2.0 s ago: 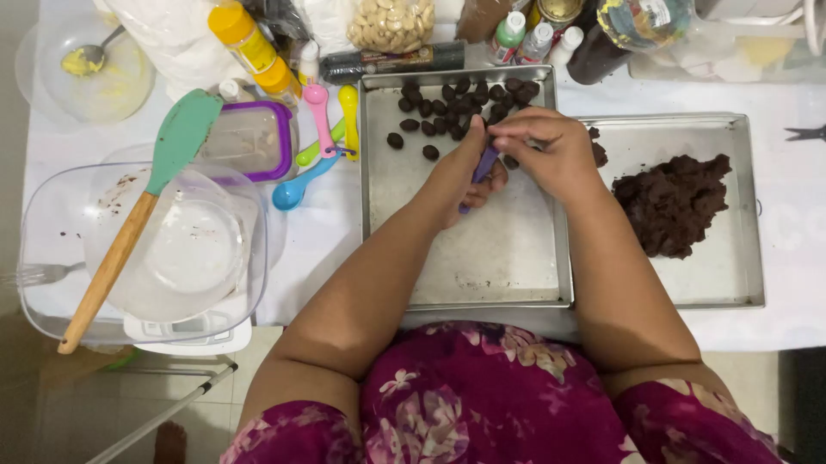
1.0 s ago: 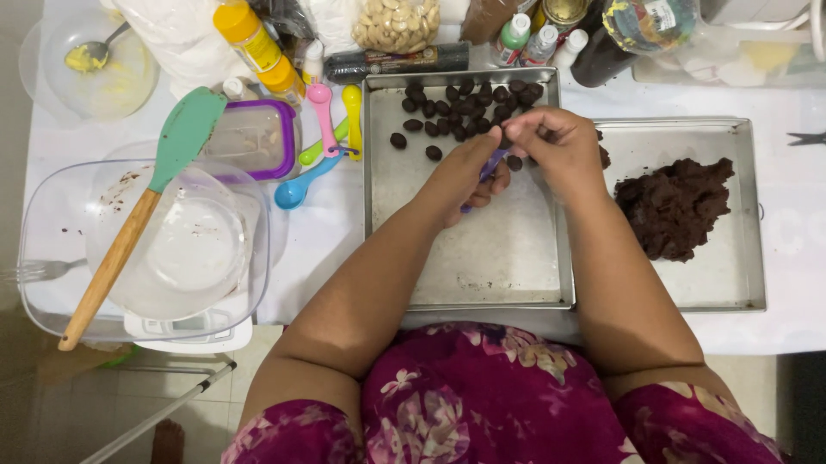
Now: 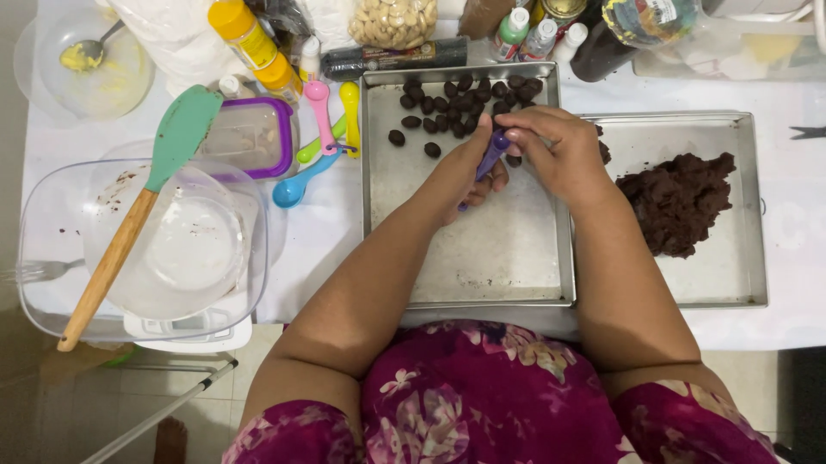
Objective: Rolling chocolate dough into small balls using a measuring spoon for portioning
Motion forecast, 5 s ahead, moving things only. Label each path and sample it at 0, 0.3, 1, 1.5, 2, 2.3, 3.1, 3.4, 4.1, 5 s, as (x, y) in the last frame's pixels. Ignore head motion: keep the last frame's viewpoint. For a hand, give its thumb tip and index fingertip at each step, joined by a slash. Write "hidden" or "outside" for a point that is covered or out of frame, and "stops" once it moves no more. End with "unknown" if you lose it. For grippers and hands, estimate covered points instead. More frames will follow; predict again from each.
purple measuring spoon: (490, 156) (495, 158) (511, 179) (496, 153) (497, 151) (495, 150) (489, 170) (486, 164) (487, 171) (492, 166)
thin wooden toothpick: hidden hidden hidden hidden hidden (582, 119) hidden hidden (525, 129) hidden
small chocolate dough portion: hidden hidden hidden hidden (592, 134) (601, 131) (506, 146) hidden hidden (507, 147)
left hand: (487, 110)/(516, 156) (492, 114)/(520, 159) (520, 151)/(528, 191) (493, 121)/(517, 158) (494, 121)/(516, 158) (492, 120)/(516, 157) (497, 134)/(510, 152) (491, 131)/(507, 138) (503, 130)/(516, 144) (504, 130)/(519, 156)
right hand: (507, 129)/(498, 117) (506, 132)/(497, 117) (594, 81)/(579, 72) (570, 134)/(579, 132) (589, 138)/(587, 131) (608, 125)/(605, 122) (504, 151)/(500, 135) (500, 145)/(492, 138) (507, 141)/(510, 130) (512, 137)/(510, 133)

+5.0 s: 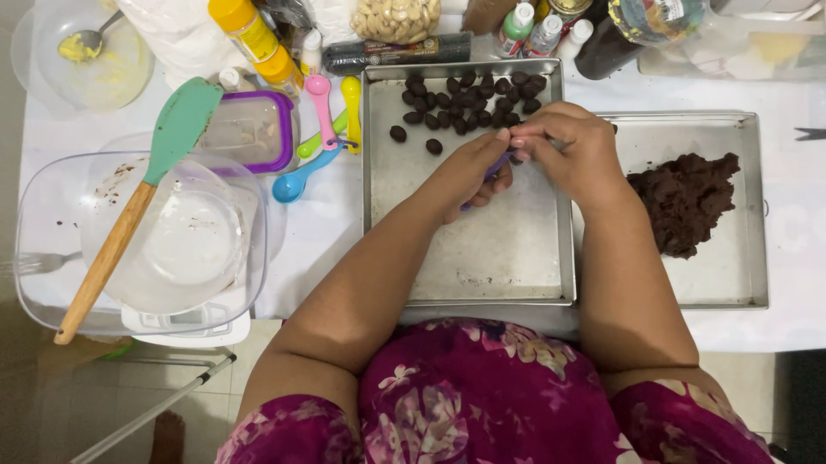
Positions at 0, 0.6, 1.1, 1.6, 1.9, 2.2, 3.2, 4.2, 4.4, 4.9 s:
purple measuring spoon: (496, 165) (455, 128) (438, 123) (439, 122) (442, 124) (443, 125) (470, 140) (474, 146) (477, 150) (489, 163)
small chocolate dough portion: (511, 146) (449, 89) (429, 89) (431, 87) (432, 90) (432, 89) (476, 110) (484, 119) (486, 125) (506, 134)
left hand: (509, 128)/(523, 155) (443, 87)/(466, 114) (422, 86)/(451, 104) (425, 83)/(453, 104) (432, 85)/(454, 108) (437, 82)/(454, 107) (467, 97)/(495, 127) (467, 99)/(503, 133) (475, 105)/(494, 137) (498, 119)/(512, 146)
right hand: (517, 136)/(514, 131) (604, 114)/(618, 130) (542, 174)/(492, 171) (500, 162)/(476, 141) (516, 158)/(498, 132) (523, 148)/(497, 129) (526, 133)/(483, 119) (564, 116)/(523, 110) (542, 137)/(493, 123) (511, 137)/(516, 118)

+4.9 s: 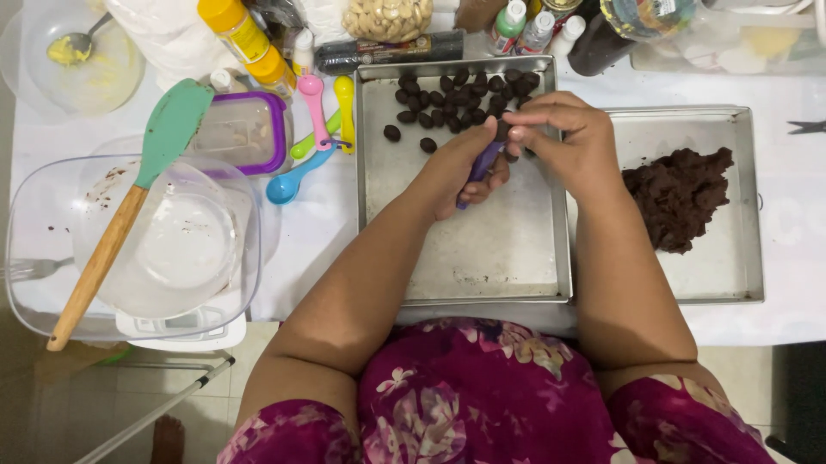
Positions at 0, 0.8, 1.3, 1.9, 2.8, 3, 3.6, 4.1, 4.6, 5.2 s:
purple measuring spoon: (485, 160) (486, 162) (487, 164) (487, 156) (504, 165) (507, 154) (493, 149) stops
small chocolate dough portion: hidden hidden hidden hidden hidden hidden hidden hidden (578, 138) (605, 126)
left hand: (494, 115)/(509, 143) (490, 113)/(507, 156) (483, 110)/(520, 154) (478, 107)/(511, 159) (522, 160)/(512, 191) (518, 150)/(512, 184) (493, 120)/(505, 154) stops
right hand: (507, 134)/(512, 114) (494, 131)/(498, 121) (493, 147)/(499, 128) (499, 136)/(497, 121) (560, 98)/(550, 69) (630, 80)/(617, 59) (613, 129)/(595, 129) (585, 124)/(574, 122) (578, 139)/(574, 130) (611, 120)/(609, 111)

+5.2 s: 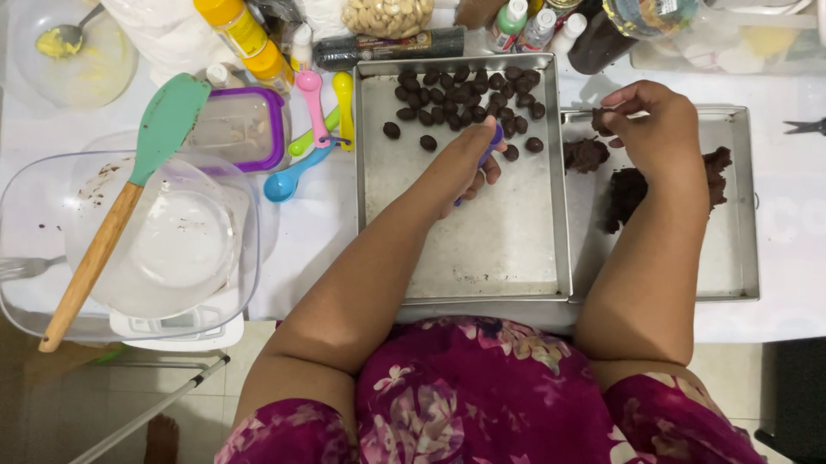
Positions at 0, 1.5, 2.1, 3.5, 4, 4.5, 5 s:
purple measuring spoon: (492, 143) (487, 160) (488, 160) (493, 165) stops
thin wooden toothpick: (587, 112) hidden hidden (535, 141) hidden hidden hidden
small chocolate dough portion: (603, 122) (504, 138) hidden (512, 141) (514, 146) (507, 139) hidden
left hand: (492, 116)/(504, 149) (493, 118)/(508, 149) (495, 126)/(511, 136) (501, 129)/(518, 137) (506, 136)/(522, 142) (501, 129)/(515, 143) (503, 128)/(518, 144)
right hand: (608, 116)/(606, 107) (508, 149)/(500, 122) (507, 132)/(499, 130) (546, 110)/(529, 105) (510, 141)/(513, 134) (502, 142)/(509, 126) (507, 130)/(507, 123)

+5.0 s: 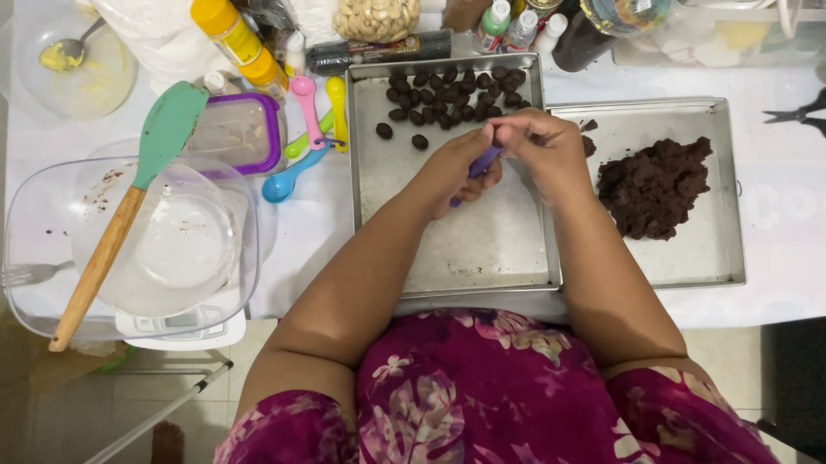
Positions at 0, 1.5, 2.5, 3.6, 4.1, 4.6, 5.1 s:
purple measuring spoon: (484, 160) (478, 164) (482, 158) (494, 147) (493, 144) stops
small chocolate dough portion: hidden hidden hidden hidden hidden (600, 145) (625, 128)
left hand: (492, 124)/(507, 138) (479, 111)/(513, 144) (483, 113)/(509, 144) (505, 143)/(509, 167) (502, 142)/(509, 164) (502, 138)/(508, 159) (500, 138)/(507, 157)
right hand: (496, 125)/(496, 119) (482, 148)/(489, 127) (493, 141)/(491, 127) (627, 108)/(592, 115) (625, 147)/(608, 143) (583, 167)/(592, 145) (611, 138)/(609, 132)

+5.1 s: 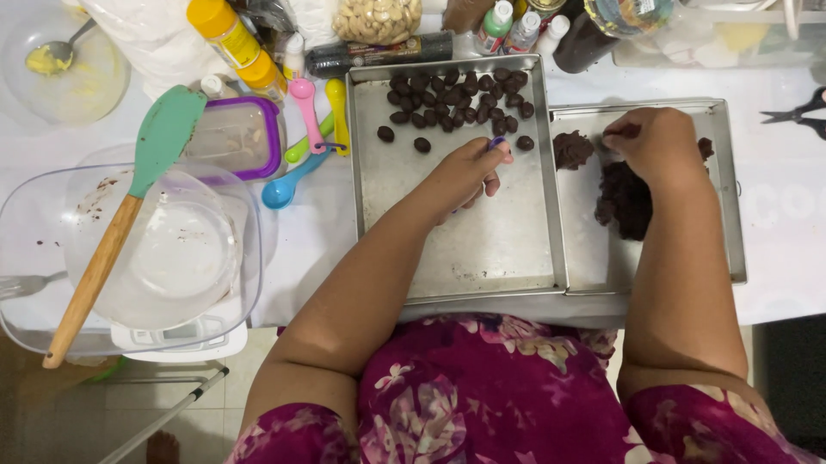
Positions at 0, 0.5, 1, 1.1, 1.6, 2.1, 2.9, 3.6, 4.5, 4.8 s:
purple measuring spoon: (494, 144) (493, 145) (494, 145) (493, 145) (492, 144) (491, 144) (478, 161) (476, 159) (475, 165) (481, 155)
thin wooden toothpick: hidden hidden hidden (590, 131) hidden hidden hidden hidden hidden (566, 111)
small chocolate dough portion: (625, 130) (600, 142) (611, 133) (622, 128) (596, 132) (606, 123) (497, 134) hidden hidden (495, 133)
left hand: (504, 143)/(510, 162) (504, 144)/(508, 163) (505, 145)/(510, 162) (504, 144)/(510, 162) (503, 143)/(509, 160) (502, 142)/(509, 161) (486, 129)/(498, 145) (481, 127)/(496, 133) (488, 121)/(500, 138) (478, 113)/(516, 144)
right hand: (610, 141)/(608, 135) (592, 160)/(586, 135) (593, 143)/(589, 136) (600, 137)/(603, 131) (588, 142)/(581, 133) (605, 124)/(600, 118) (493, 145)/(495, 123) (491, 131)/(482, 122) (530, 113)/(532, 106) (593, 129)/(590, 113)

